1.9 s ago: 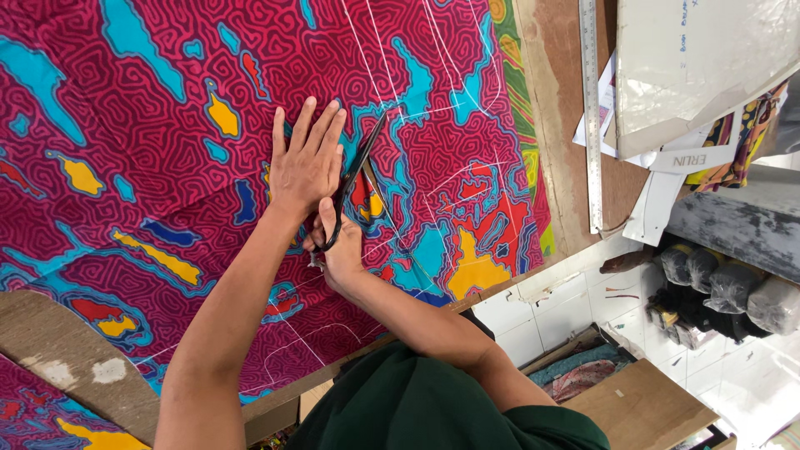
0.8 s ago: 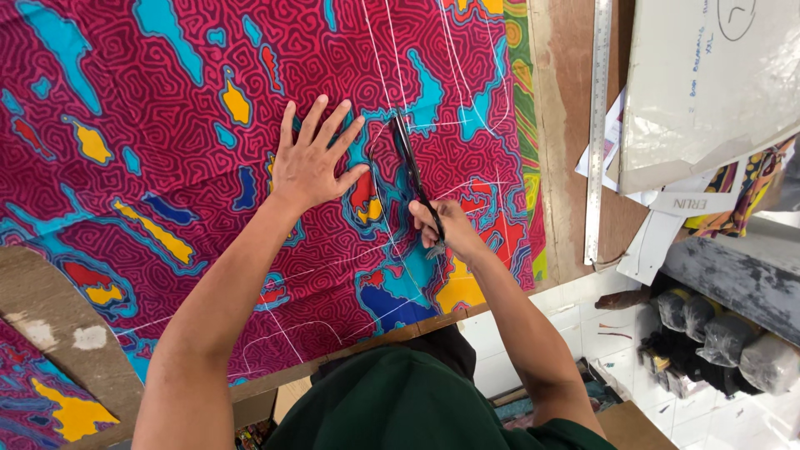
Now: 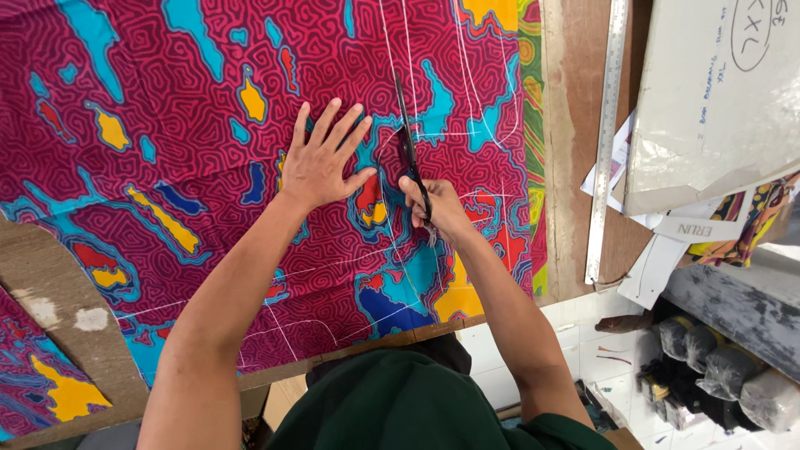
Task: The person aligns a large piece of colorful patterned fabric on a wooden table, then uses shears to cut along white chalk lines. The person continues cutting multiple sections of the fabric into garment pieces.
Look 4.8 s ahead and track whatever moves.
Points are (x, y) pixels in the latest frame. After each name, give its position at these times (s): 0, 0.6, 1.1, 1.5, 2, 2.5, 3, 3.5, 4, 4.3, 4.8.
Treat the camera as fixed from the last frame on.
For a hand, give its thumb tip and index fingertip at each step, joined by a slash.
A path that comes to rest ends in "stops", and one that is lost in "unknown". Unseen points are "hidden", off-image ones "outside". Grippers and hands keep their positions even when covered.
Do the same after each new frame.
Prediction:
black tailor's shears: (411, 156) (408, 112) (399, 58) (399, 17) outside outside outside outside outside outside (535, 173)
large magenta patterned fabric panel: (219, 144) (219, 144) (219, 144) (219, 144) (219, 144) (219, 144) (219, 144) (219, 144) (219, 144) (219, 144) (231, 187)
left hand: (374, 171)/(368, 117) (375, 167)/(367, 113) (374, 164)/(367, 111) (376, 161)/(370, 106) (376, 158)/(370, 104) (377, 158)/(372, 102) (376, 158)/(373, 101) (377, 157)/(372, 98) (373, 153)/(367, 97) (216, 58)/(174, 2) unknown
right hand: (405, 178)/(414, 203) (401, 130)/(408, 162) (395, 78)/(401, 118) (392, 32)/(400, 79) outside/(396, 36) outside outside outside outside (448, 11)/(453, 41) (521, 202)/(519, 219)

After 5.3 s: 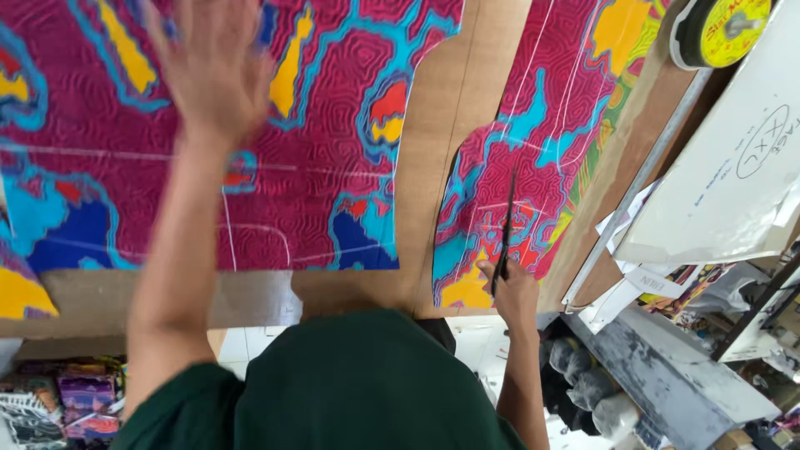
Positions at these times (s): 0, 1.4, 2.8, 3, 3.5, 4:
black tailor's shears: (506, 235) (525, 239) (524, 246) (509, 244) (487, 245) (459, 246)
large magenta patterned fabric panel: (225, 100) (420, 215) stops
left hand: (282, 94)/(270, 43) (449, 280)/(458, 270) (480, 261)/(490, 266) stops
right hand: (481, 266)/(490, 277) (539, 264)/(560, 259) (554, 270)/(573, 264) (538, 268)/(557, 262) (509, 268)/(533, 258) (473, 265)/(499, 259)

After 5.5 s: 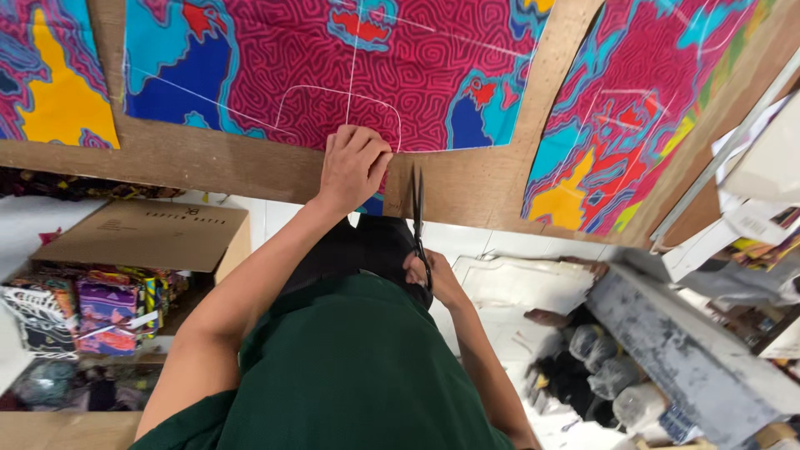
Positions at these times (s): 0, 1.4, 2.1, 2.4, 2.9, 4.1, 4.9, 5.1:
black tailor's shears: (418, 231) (407, 203) (432, 178) (456, 166) (480, 137) (448, 111) (513, 138) (512, 134)
rounded magenta fabric scrap: (340, 119) (329, 88) stops
left hand: (389, 155)/(386, 153) (388, 178)/(396, 143) (389, 176)/(398, 145) (397, 174)/(406, 141) (410, 180)/(420, 143) (413, 190)/(427, 159) (417, 141)/(427, 106) (410, 127)/(418, 81)
right hand: (410, 257)/(409, 266) (392, 229)/(396, 243) (430, 214)/(438, 226) (462, 201)/(474, 211) (497, 171)/(516, 176) (465, 139)/(491, 139) (521, 173)/(535, 177) (515, 179)/(522, 185)

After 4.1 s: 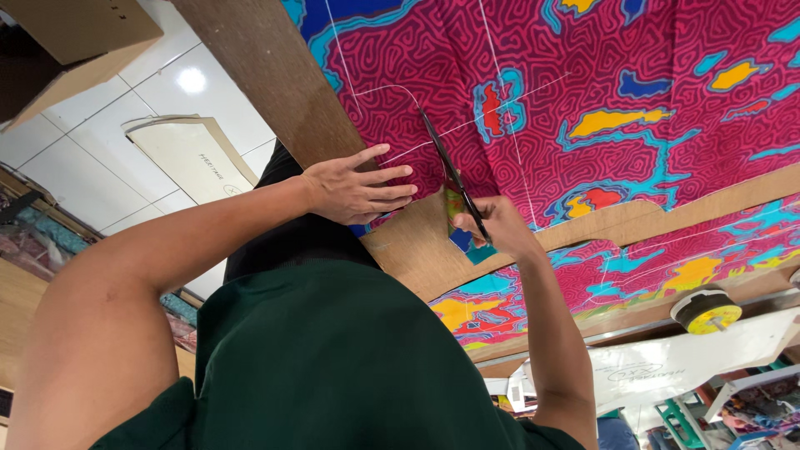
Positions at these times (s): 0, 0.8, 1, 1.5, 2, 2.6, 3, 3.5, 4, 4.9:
black tailor's shears: (455, 177) (484, 238) (485, 229) (414, 208) (245, 124) (221, 60) (212, 47) (221, 35) (231, 0) outside
left hand: (375, 217)/(406, 200) (413, 193)/(445, 175) (415, 174)/(455, 146) (387, 140)/(429, 115) outside outside outside outside outside outside
right hand: (451, 218)/(470, 230) (470, 273)/(476, 278) (461, 266)/(461, 270) (380, 234)/(378, 239) (196, 123)/(185, 138) (165, 69)/(163, 86) (156, 49)/(151, 73) (162, 40)/(155, 64) outside/(149, 13) outside

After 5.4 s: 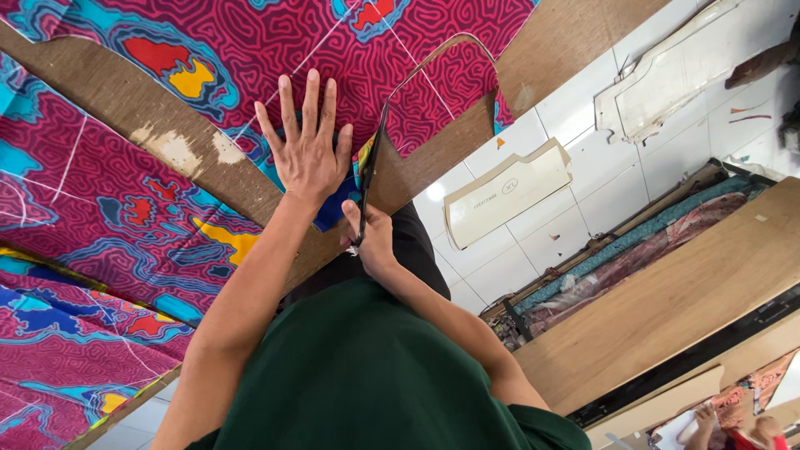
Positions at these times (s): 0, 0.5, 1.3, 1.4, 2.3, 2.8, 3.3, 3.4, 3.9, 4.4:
black tailor's shears: (368, 181) (359, 180) (516, 138) (528, 102) outside outside (545, 18) stops
rounded magenta fabric scrap: (441, 94) (441, 94) (446, 93) (452, 87) (468, 73) (363, 301) hidden hidden hidden hidden
left hand: (347, 124)/(330, 80) (348, 125)/(331, 81) (448, 149)/(438, 110) (462, 136)/(449, 101) (491, 83)/(486, 72) (407, 298)/(400, 290) (493, 92)/(504, 78) (480, 82)/(496, 72) (478, 69)/(494, 69) (478, 69)/(494, 69)
right hand: (348, 203)/(349, 225) (341, 202)/(335, 224) (530, 178)/(538, 185) (552, 141)/(568, 141) outside outside (581, 22)/(605, 1) (581, 24)/(605, 4) (579, 30)/(606, 7) (578, 32)/(607, 10)

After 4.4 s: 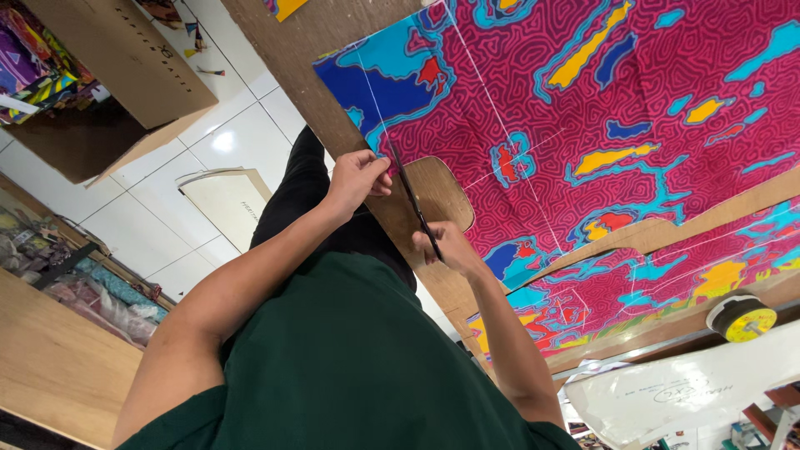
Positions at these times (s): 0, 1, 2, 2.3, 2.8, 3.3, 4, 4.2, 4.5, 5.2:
black tailor's shears: (416, 206) (391, 140) (401, 187) (425, 174) (426, 176) (432, 171) (411, 170) (372, 131) (348, 88) outside
large magenta patterned fabric panel: (588, 112) (588, 112) (588, 112) (588, 112) (600, 31) outside outside outside outside outside
small blue fabric scrap: (354, 103) (354, 98) (154, 3) hidden hidden hidden hidden hidden hidden hidden
left hand: (386, 157)/(385, 172) (386, 159)/(384, 173) (153, 33)/(120, 14) (354, 75)/(368, 70) outside (403, 16)/outside (404, 15)/outside outside outside outside
right hand: (410, 232)/(420, 247) (387, 171)/(399, 195) (396, 221)/(409, 232) (409, 206)/(411, 215) (406, 204)/(406, 215) (403, 194)/(401, 200) (372, 164)/(350, 164) (332, 119)/(309, 119) (302, 76)/(279, 84) outside

